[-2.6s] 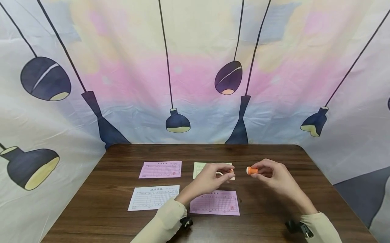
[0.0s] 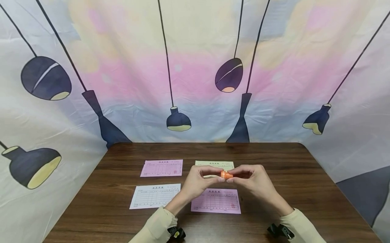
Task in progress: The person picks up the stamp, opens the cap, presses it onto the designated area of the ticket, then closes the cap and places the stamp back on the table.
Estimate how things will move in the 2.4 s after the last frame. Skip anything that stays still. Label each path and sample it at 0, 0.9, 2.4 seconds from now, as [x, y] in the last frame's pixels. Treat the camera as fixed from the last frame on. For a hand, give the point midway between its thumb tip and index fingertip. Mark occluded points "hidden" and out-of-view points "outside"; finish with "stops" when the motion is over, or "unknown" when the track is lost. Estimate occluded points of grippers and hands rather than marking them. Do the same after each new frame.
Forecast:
right hand: [224, 178] [230, 172] unknown

